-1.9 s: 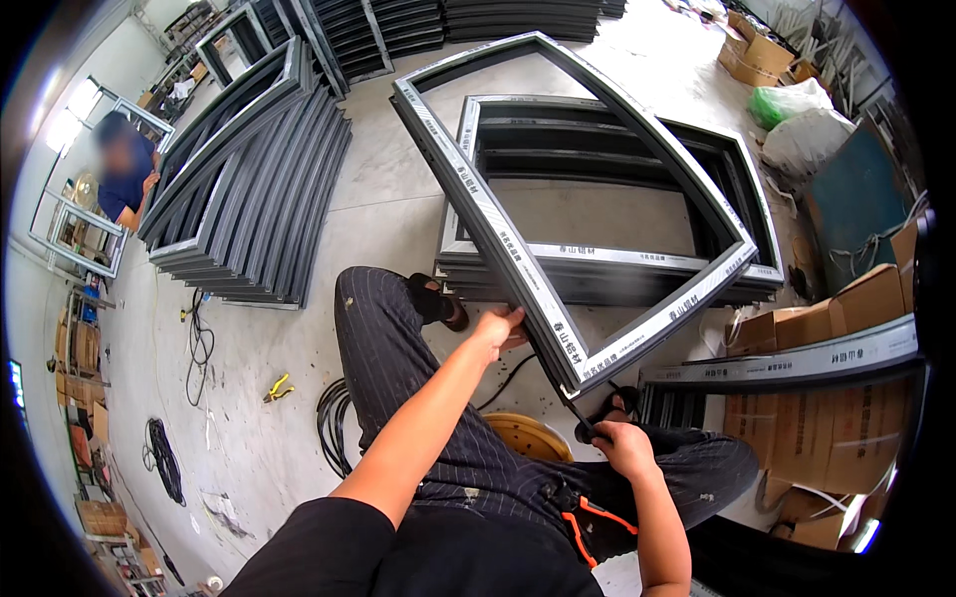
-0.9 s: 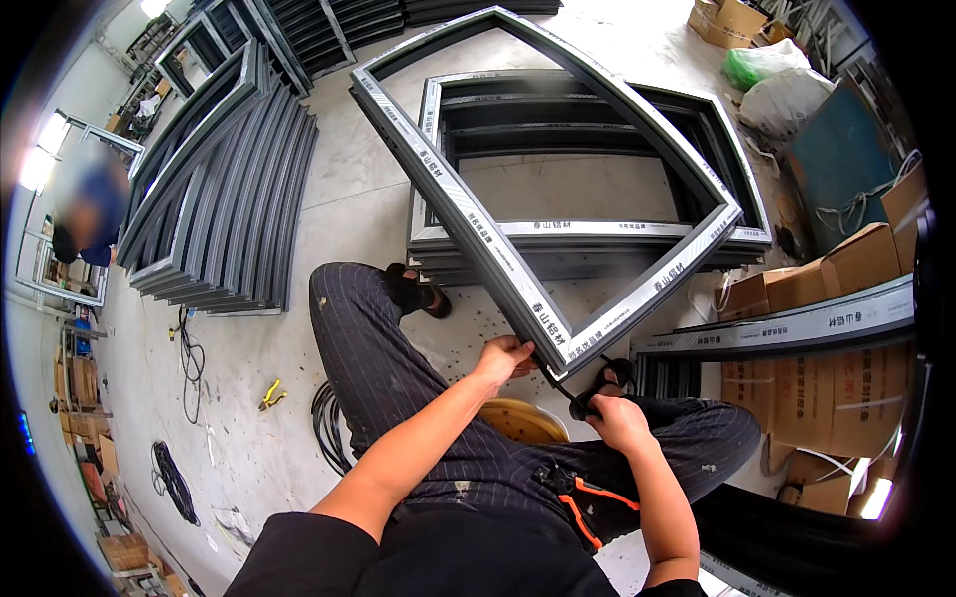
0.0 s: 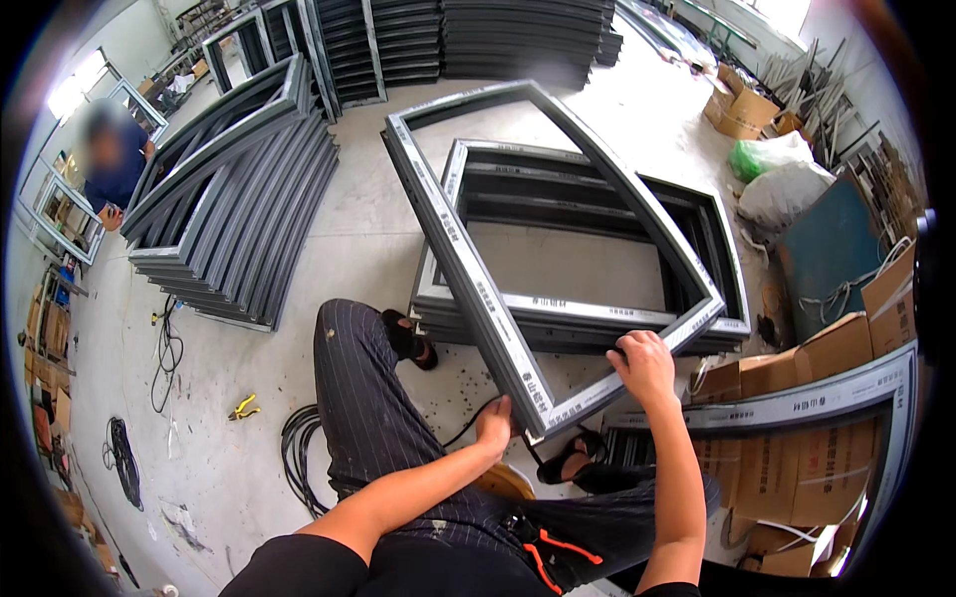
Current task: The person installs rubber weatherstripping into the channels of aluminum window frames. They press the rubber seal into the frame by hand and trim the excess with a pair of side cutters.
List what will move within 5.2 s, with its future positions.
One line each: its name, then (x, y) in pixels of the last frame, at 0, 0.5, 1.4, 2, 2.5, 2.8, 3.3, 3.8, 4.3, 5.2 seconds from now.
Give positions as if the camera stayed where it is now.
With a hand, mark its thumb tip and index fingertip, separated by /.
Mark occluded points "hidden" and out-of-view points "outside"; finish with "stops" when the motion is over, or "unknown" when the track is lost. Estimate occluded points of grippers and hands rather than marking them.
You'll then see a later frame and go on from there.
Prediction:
dark aluminum window frame with white tape: (553, 239) (565, 251) (581, 233) stops
black rubber weatherstrip: (532, 451) (485, 460) (474, 419) (464, 429) (467, 422) (473, 407) stops
orange-handled side cutters: (550, 552) (550, 552) (550, 552) (534, 519) (534, 468) (504, 427) (494, 416) (493, 417) (492, 417) (546, 548)
left hand: (505, 396)/(515, 406) (465, 394)/(471, 409) (467, 381)/(478, 390) (465, 405)/(475, 411) (470, 404)/(478, 411) (472, 405)/(478, 411) (467, 407)/(469, 409) stops
right hand: (615, 352)/(626, 349) (581, 385)/(591, 397) (585, 351)/(591, 368) (527, 508)/(533, 489) (535, 480)/(538, 463) (505, 443)/(511, 420) (503, 433)/(500, 411) (498, 432)/(498, 413) (495, 428)/(495, 409) (537, 555)/(553, 528)

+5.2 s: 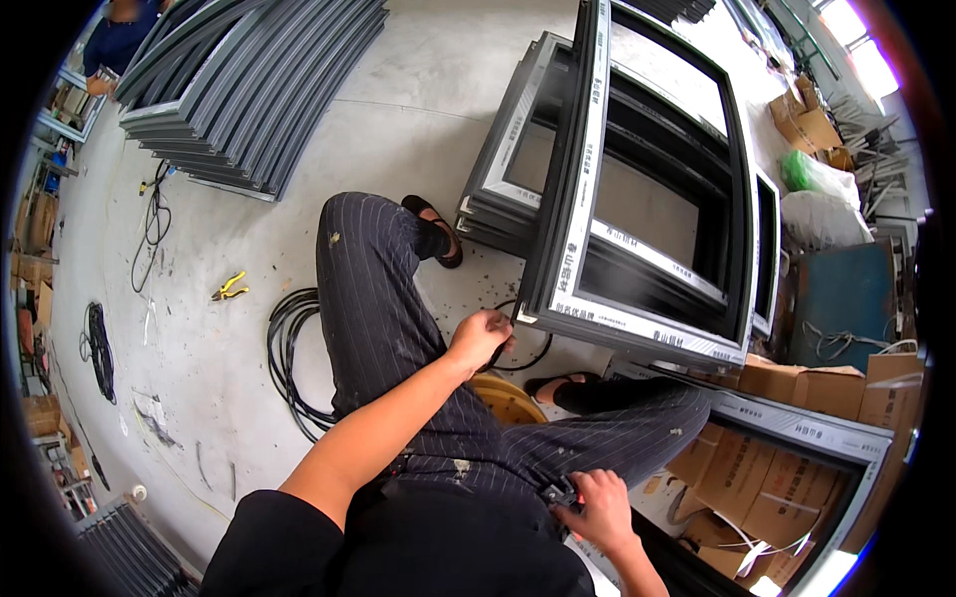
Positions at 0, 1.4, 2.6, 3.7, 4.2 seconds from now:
black rubber weatherstrip: (505, 334) (509, 344) (537, 326) (541, 326) (545, 326)
left hand: (509, 323)/(510, 327) (510, 306)/(506, 313) (516, 323)/(512, 324) (527, 318)/(522, 321) (506, 298)/(507, 304)
right hand: (556, 508)/(575, 481) (520, 363)/(523, 360) (558, 338)/(565, 334) (555, 336)/(560, 333) (576, 353)/(580, 340)

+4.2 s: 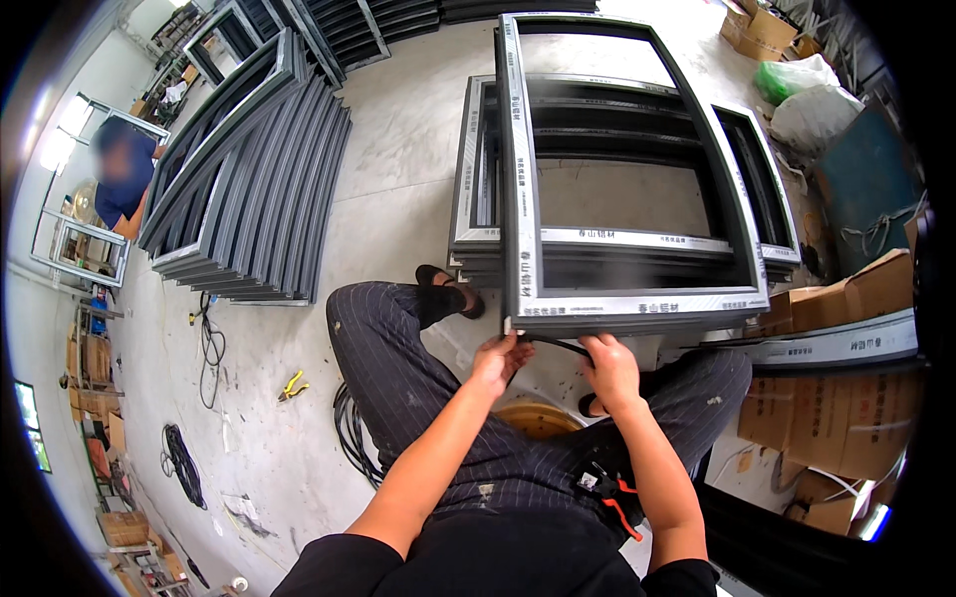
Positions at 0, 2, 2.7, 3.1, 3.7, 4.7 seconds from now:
dark aluminum window frame with white tape: (621, 172) (557, 169) stops
black rubber weatherstrip: (553, 342) (626, 367) (618, 372) (613, 370) (606, 372) (598, 368)
left hand: (511, 329)/(517, 334) (425, 247)/(432, 254) (446, 268)/(449, 274) (385, 228)/(391, 235) (490, 288)/(496, 297) (518, 311)/(515, 320)
right hand: (586, 357)/(586, 344) (643, 381)/(648, 372) (637, 388)/(635, 384) (636, 384)/(635, 382) (627, 387)/(625, 387) (621, 386)/(623, 379)

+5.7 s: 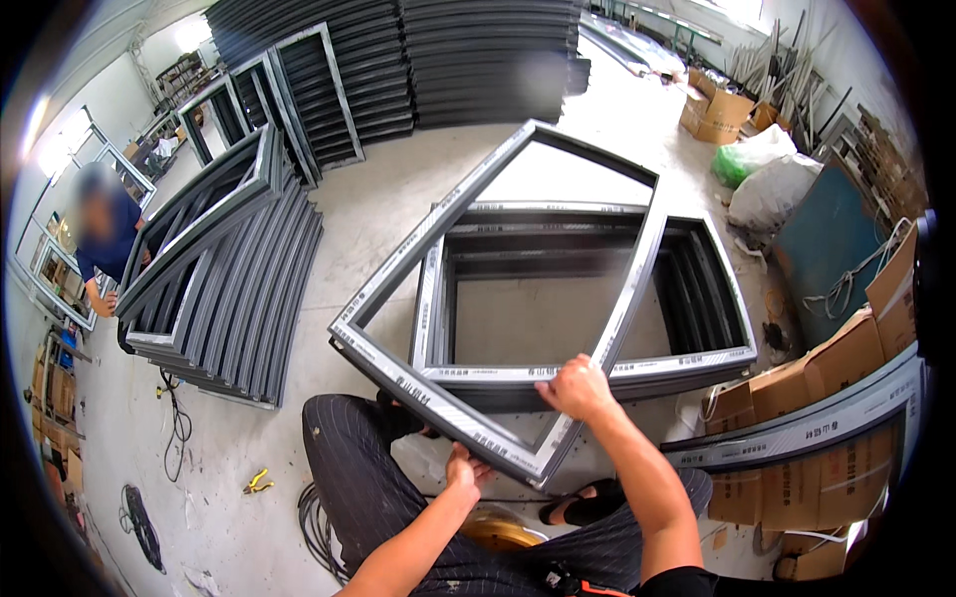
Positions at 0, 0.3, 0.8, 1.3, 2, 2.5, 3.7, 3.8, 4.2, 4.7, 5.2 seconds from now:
dark aluminum window frame with white tape: (515, 291) (537, 311) (553, 300) (546, 282) (538, 292) (526, 295) (525, 302) (525, 301) (521, 298) (513, 301) (513, 301)
black rubber weatherstrip: (515, 498) (493, 511) (442, 474) (451, 487) (426, 486) (433, 488) (443, 472) (444, 470) stops
left hand: (456, 440)/(480, 444) (423, 430)/(447, 438) (408, 402)/(417, 409) (432, 461)/(442, 460) (419, 469)/(426, 473) (429, 472)/(439, 474) (438, 464)/(450, 469) stops
right hand: (540, 386)/(567, 394) (517, 408)/(538, 421) (483, 390)/(506, 401) (491, 385)/(512, 393) (483, 389)/(503, 397) (485, 388)/(504, 400) (496, 385)/(513, 391) (497, 385)/(514, 390) (501, 382)/(518, 389) (506, 527)/(506, 497) (490, 521)/(489, 512)

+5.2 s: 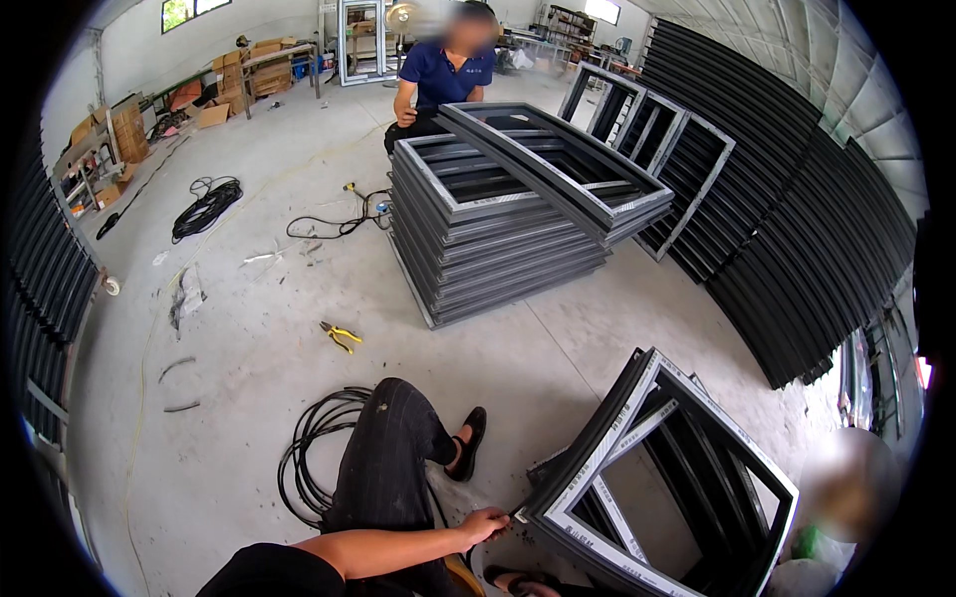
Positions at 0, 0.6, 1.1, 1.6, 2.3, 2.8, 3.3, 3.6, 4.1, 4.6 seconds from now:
orange-handled side cutters: hidden outside (493, 587) (526, 556) (520, 554) (519, 548) (518, 545) (522, 545) (545, 587) outside
right hand: outside/(523, 590) (488, 591)/(488, 586) (491, 580)/(485, 562) (514, 560)/(526, 556) (508, 559)/(515, 553) (511, 555)/(518, 550) (512, 550)/(519, 545) (516, 551)/(524, 549) (533, 594)/(549, 592) outside

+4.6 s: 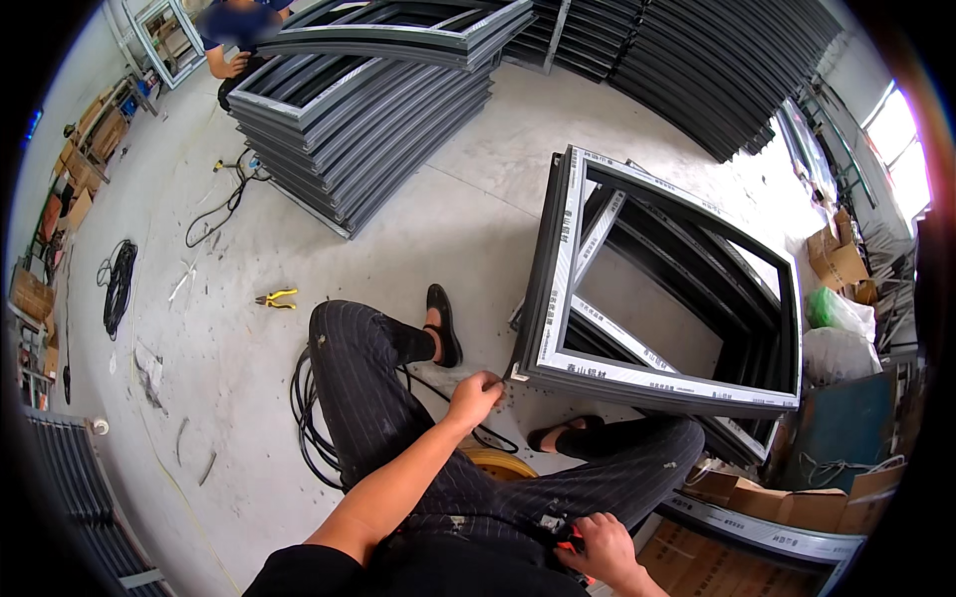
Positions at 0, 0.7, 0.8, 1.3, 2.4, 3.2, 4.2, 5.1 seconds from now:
black rubber weatherstrip: (502, 384) (509, 407) (504, 403) (503, 404) (503, 395) (515, 385) (519, 385) (515, 366)
left hand: (501, 384)/(500, 386) (508, 381)/(509, 382) (502, 375)/(501, 378) (510, 339)/(507, 346) (513, 363)/(510, 367) (514, 368)/(512, 374) (507, 368)/(501, 365) (519, 336)/(512, 334)
right hand: (554, 553)/(577, 529) (511, 435)/(523, 404) (511, 425)/(520, 407) (514, 427)/(510, 425) (513, 412)/(510, 410) (523, 407)/(532, 393) (535, 398)/(540, 390) (572, 343)/(588, 345)

